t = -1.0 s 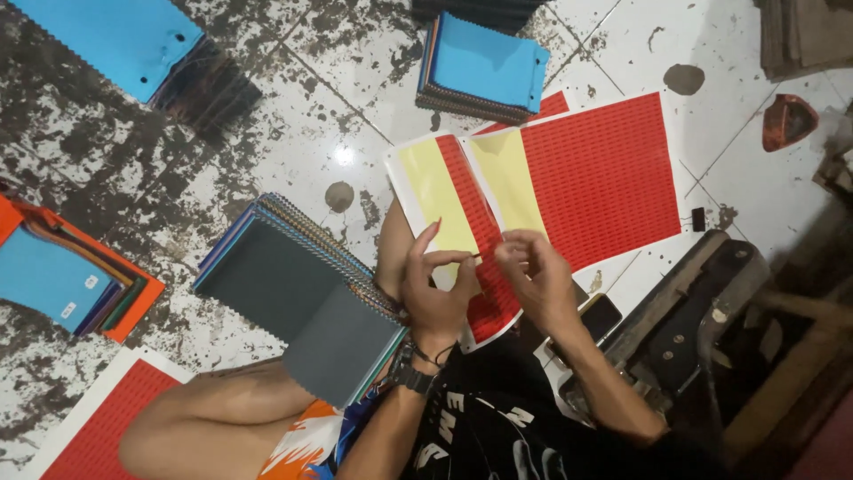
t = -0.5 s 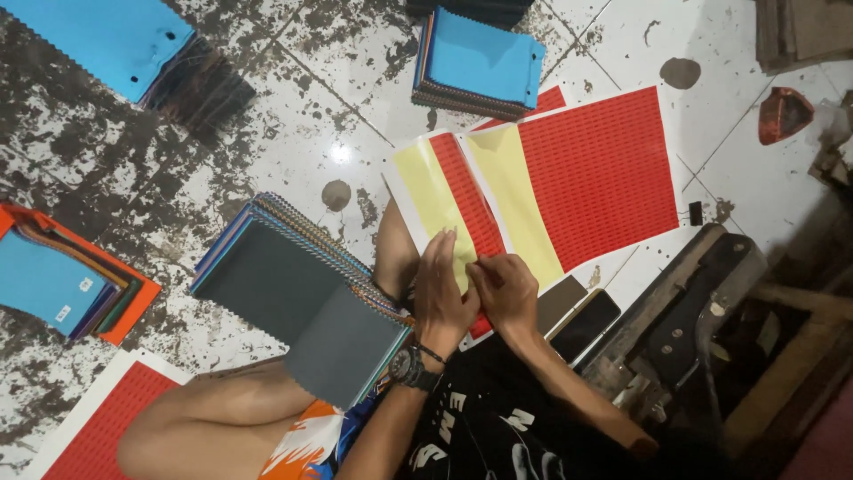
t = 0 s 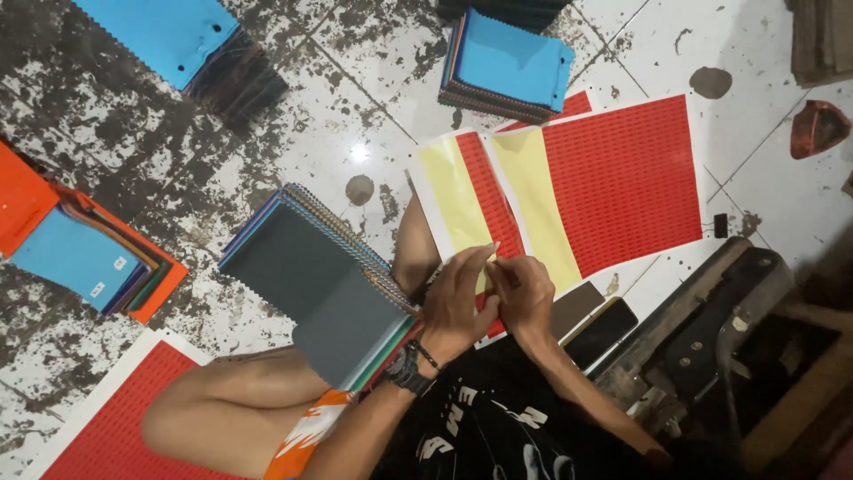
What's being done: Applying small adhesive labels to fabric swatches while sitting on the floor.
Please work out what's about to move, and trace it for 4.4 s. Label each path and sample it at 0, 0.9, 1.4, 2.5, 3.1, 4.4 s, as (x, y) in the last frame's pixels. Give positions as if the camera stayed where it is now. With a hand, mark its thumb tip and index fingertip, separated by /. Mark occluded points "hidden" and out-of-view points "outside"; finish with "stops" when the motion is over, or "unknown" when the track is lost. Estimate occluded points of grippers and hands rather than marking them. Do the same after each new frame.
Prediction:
multicolored fabric swatch stack: (320, 287) (306, 282) (304, 275) (312, 280) stops
left hand: (493, 297)/(493, 249) (491, 324)/(483, 321) (494, 331)/(487, 319) (493, 285)/(488, 243) (495, 291)/(486, 242) (492, 278)/(479, 239)
right hand: (487, 267)/(497, 264) (338, 356)/(302, 339) (334, 349)/(296, 340) (488, 269)/(504, 257) (498, 267)/(506, 266) (510, 281)/(510, 259)

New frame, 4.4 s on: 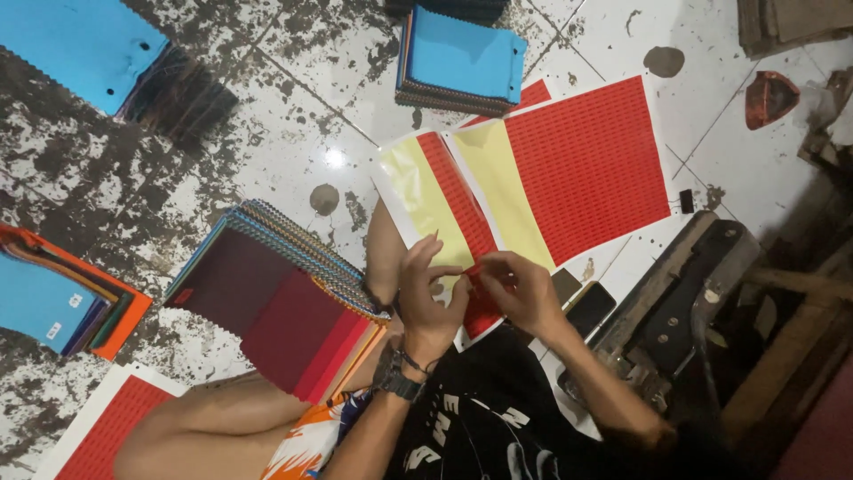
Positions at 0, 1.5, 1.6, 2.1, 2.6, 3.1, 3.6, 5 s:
multicolored fabric swatch stack: (277, 299) (277, 299) (277, 299) (277, 299) (290, 300) (291, 300) (296, 295) (297, 298)
small red adhesive labels: (472, 271) (472, 277) (472, 276) (303, 323) (123, 351) (116, 327) (110, 328) (95, 332)
left hand: (458, 278)/(440, 240) (469, 294)/(456, 258) (467, 287)/(444, 255) (277, 414)/(298, 326) (169, 359)/(117, 356) (151, 339)/(107, 333) (142, 338)/(102, 333) (183, 340)/(100, 332)
right hand: (478, 278)/(476, 256) (493, 276)/(479, 260) (491, 277)/(478, 260) (405, 265)/(397, 256) (188, 288)/(181, 286) (207, 301)/(201, 307) (204, 299)/(204, 300) (196, 290)/(176, 290)

